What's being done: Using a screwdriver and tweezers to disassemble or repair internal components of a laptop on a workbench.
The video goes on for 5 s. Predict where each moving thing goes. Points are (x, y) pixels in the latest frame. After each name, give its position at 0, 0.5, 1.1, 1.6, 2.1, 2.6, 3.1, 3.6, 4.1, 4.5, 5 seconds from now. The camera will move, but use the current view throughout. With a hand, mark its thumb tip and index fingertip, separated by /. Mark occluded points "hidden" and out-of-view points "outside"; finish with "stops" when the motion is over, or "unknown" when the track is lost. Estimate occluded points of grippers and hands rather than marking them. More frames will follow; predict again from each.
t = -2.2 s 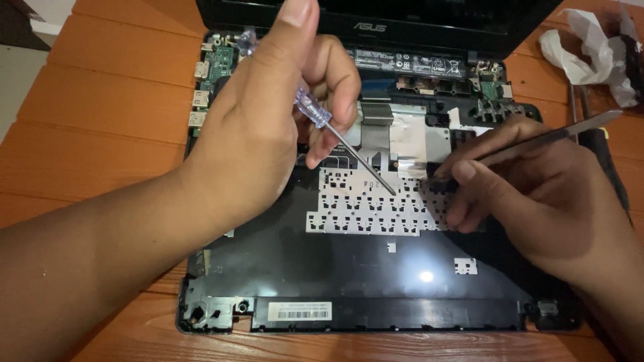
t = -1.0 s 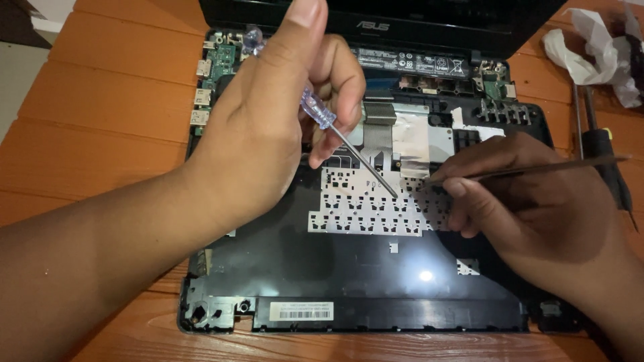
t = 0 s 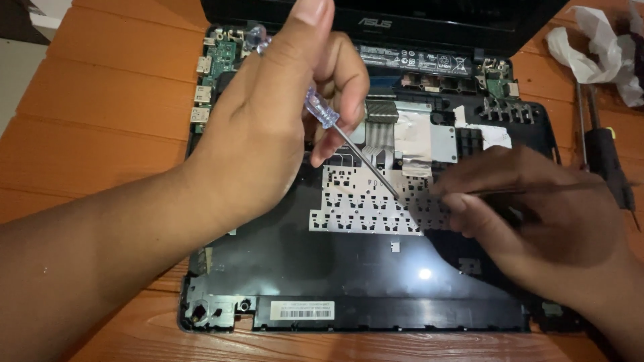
metal tweezers: (518, 190) (516, 221) (514, 209) (505, 226) (493, 227) (490, 234) (531, 191) (525, 198) (521, 219) (527, 192) (513, 216)
right hand: (452, 201)/(450, 183) (437, 219)/(442, 200) (434, 215)/(428, 200) (430, 224)/(425, 204) (426, 222)/(417, 202) (427, 235)/(413, 203) (453, 197)/(451, 199) (447, 207)/(442, 199) (447, 220)/(442, 209) (463, 207)/(445, 199) (447, 221)/(446, 207)

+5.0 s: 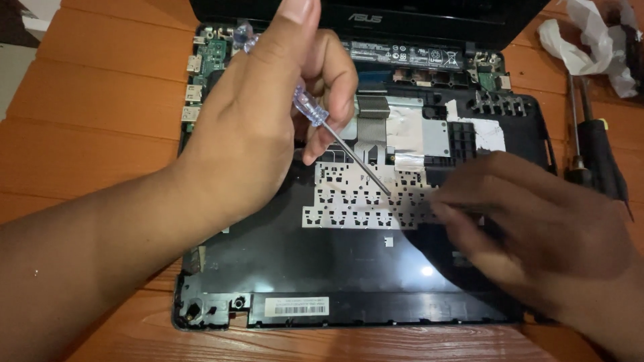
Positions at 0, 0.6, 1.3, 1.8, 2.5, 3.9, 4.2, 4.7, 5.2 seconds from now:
clear-handled screwdriver: (315, 114) (314, 112) (315, 114) (314, 114) (310, 112) (332, 183) (346, 212) (342, 208) (338, 207)
metal tweezers: (508, 211) (514, 181) (535, 157) (524, 164) (590, 210) (474, 166) (453, 179) (464, 178) (455, 187)
left hand: (301, 4)/(341, 119) (298, 1)/(341, 117) (300, 2)/(341, 119) (299, 3)/(340, 118) outside/(338, 116) (377, 84)/(360, 180) (431, 140)/(376, 212) (422, 130)/(381, 211) (425, 142)/(375, 213)
right hand: (443, 218)/(442, 204) (446, 196)/(447, 189) (462, 182)/(465, 192) (457, 184)/(458, 186) (593, 203)/(557, 228) (494, 186)/(474, 169) (445, 202)/(446, 156) (452, 202)/(462, 163) (443, 205)/(462, 175)

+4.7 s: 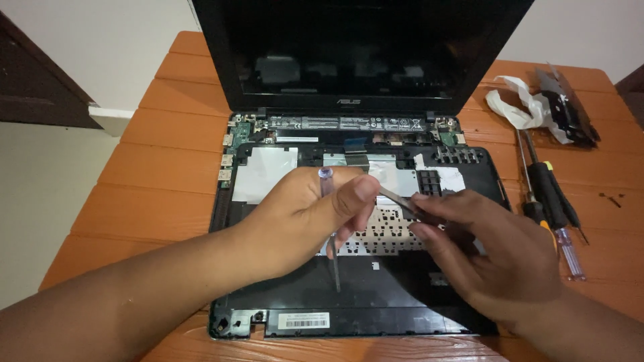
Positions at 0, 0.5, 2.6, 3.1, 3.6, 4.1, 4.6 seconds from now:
clear-handled screwdriver: (330, 229) (330, 231) (320, 208) (324, 208) (320, 205) (331, 221) (317, 194)
metal tweezers: (415, 208) (412, 215) (406, 189) (410, 189) (404, 187) (411, 209) (460, 195)
left hand: (370, 178)/(360, 234) (380, 185)/(356, 235) (347, 157)/(332, 206) (351, 157)/(336, 208) (346, 154)/(330, 205) (366, 176)/(355, 232) (306, 127)/(340, 182)

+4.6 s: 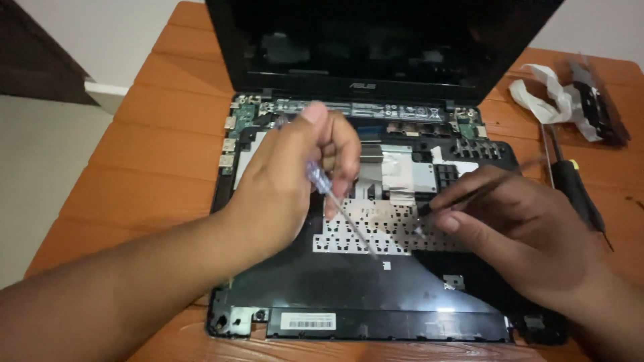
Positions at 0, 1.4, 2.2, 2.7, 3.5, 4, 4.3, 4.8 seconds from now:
clear-handled screwdriver: (324, 186) (308, 174) (309, 175) (310, 174) (311, 176) stops
metal tweezers: (478, 192) (481, 210) (466, 215) (484, 200) (470, 219) (493, 197) (490, 200) (486, 209)
left hand: (315, 110)/(351, 173) (295, 100)/(338, 158) (299, 102)/(339, 160) (304, 103)/(339, 161) (303, 106)/(341, 163) stops
right hand: (438, 217)/(433, 209) (416, 221)/(413, 209) (410, 225)/(409, 208) (419, 211)/(417, 206) (417, 220)/(414, 209) (429, 215)/(428, 211) stops

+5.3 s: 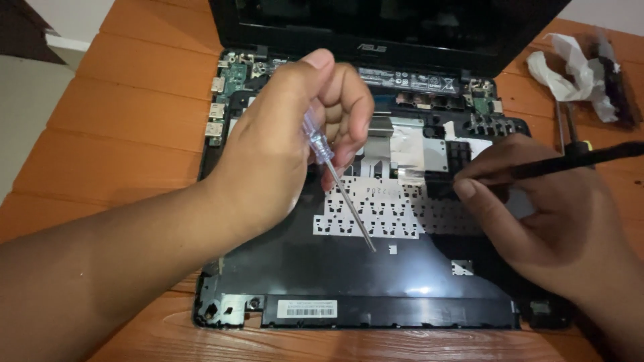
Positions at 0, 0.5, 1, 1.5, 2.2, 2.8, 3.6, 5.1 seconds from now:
metal tweezers: (543, 167) (523, 199) (521, 217) (523, 208) (548, 214) (532, 219) (511, 218) (505, 220)
right hand: (461, 182)/(460, 185) (474, 215)/(481, 188) (468, 227)/(472, 193) (475, 210)/(486, 191) (484, 207)/(494, 189) (453, 230)/(446, 219) (437, 235)/(430, 219) (435, 231)/(421, 221)

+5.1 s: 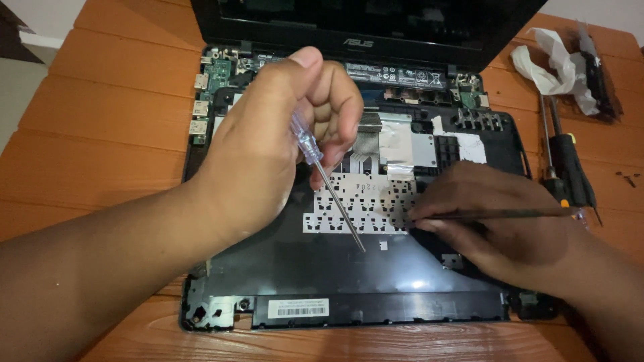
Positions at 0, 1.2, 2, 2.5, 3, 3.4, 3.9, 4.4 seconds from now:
metal tweezers: (490, 214) (482, 198) (465, 221) (465, 224) (463, 229) (466, 234) (465, 233) (495, 173)
right hand: (423, 227)/(409, 217) (405, 222)/(404, 219) (399, 228)/(407, 217) (394, 228)/(395, 216) (399, 230)/(392, 218) (399, 234)/(391, 223) (395, 237)/(388, 222) (417, 190)/(417, 183)

